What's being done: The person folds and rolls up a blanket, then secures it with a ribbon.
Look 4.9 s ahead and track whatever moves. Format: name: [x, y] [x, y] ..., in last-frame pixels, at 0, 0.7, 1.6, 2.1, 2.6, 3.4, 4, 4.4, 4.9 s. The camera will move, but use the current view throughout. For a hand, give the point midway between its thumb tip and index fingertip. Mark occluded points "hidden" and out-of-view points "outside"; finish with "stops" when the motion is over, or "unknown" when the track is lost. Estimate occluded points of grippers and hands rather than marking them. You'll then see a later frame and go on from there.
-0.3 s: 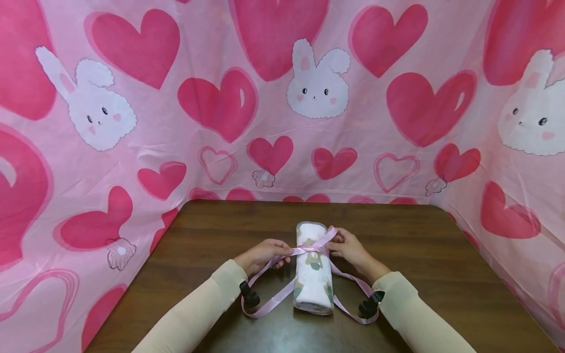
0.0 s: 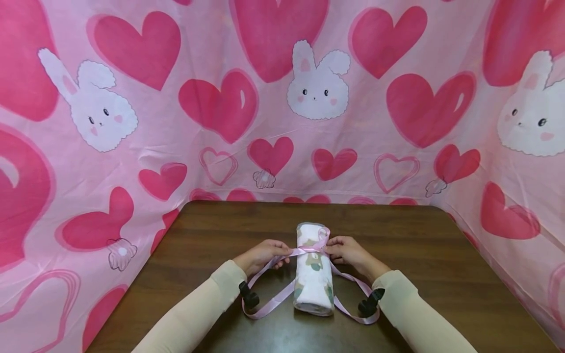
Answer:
right hand: [325, 250] [340, 234] [341, 237] [358, 229] [370, 218] [375, 217] [390, 226] [398, 217] [409, 222]

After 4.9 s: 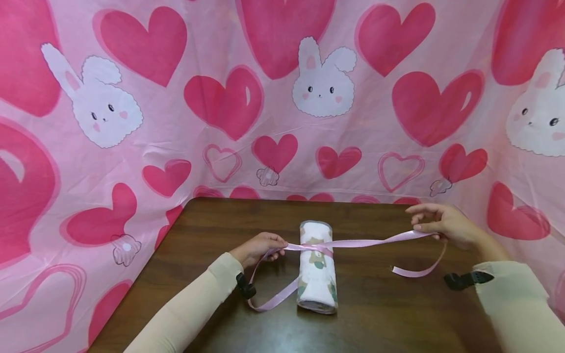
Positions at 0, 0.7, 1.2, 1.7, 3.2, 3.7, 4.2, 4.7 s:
left hand: [287, 249] [243, 227] [224, 243] [269, 249] [299, 251] [295, 254] [286, 263] [279, 264]
right hand: [414, 222] [452, 243] [447, 266] [376, 246] [337, 244] [341, 245] [344, 245] [350, 245]

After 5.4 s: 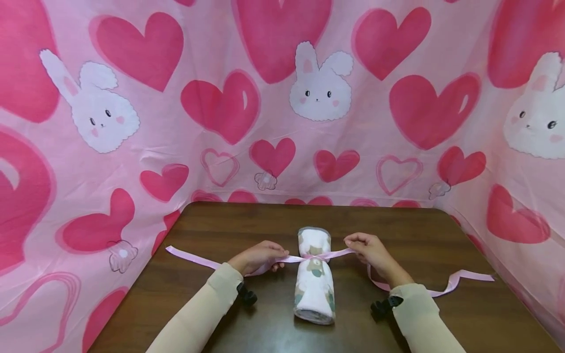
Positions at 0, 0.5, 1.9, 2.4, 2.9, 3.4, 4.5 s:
left hand: [288, 260] [292, 254] [311, 249] stops
right hand: [347, 245] [345, 260] [346, 260] [346, 259] [346, 259] [346, 259] [379, 248]

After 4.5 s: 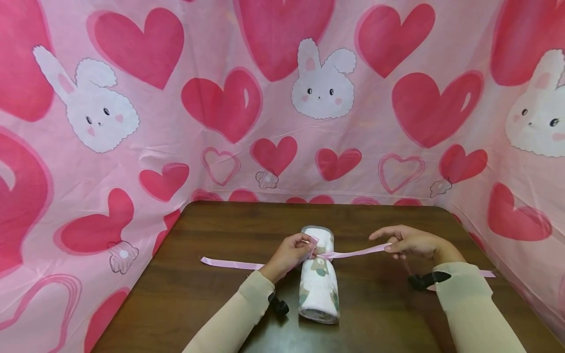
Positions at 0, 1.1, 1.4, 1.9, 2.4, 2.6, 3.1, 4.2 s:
right hand: [382, 247] [427, 179] [423, 161] [408, 123] [352, 135] [328, 147] [297, 173] [250, 188]

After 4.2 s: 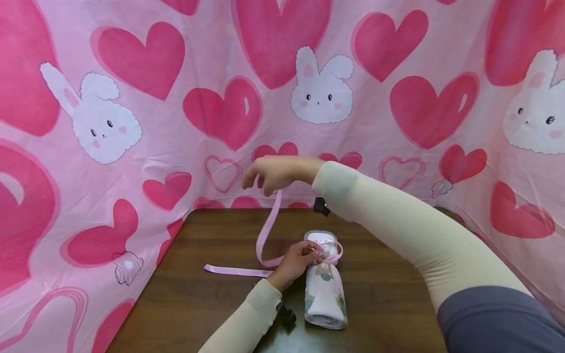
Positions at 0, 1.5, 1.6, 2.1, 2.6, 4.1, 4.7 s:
pink satin ribbon: [328, 258] [325, 253] [325, 254] [321, 252] [320, 252] [315, 255] [317, 255]
left hand: [322, 255] [321, 252] [321, 253] [320, 256] [318, 262] [296, 241] [280, 234]
right hand: [253, 195] [328, 242] [324, 247] [323, 250] [323, 250] [320, 257] [322, 257]

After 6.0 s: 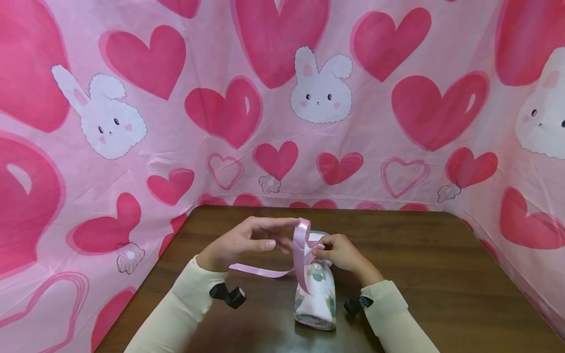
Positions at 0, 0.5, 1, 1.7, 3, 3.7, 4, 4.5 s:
pink satin ribbon: [305, 250] [311, 255] [309, 256] [309, 256] [310, 260] [314, 259] stops
left hand: [288, 236] [315, 284] [311, 304] [305, 250] [299, 263] [314, 253] stops
right hand: [316, 256] [317, 255] [316, 255] [316, 256] [316, 256] [317, 251] [317, 251] [324, 248]

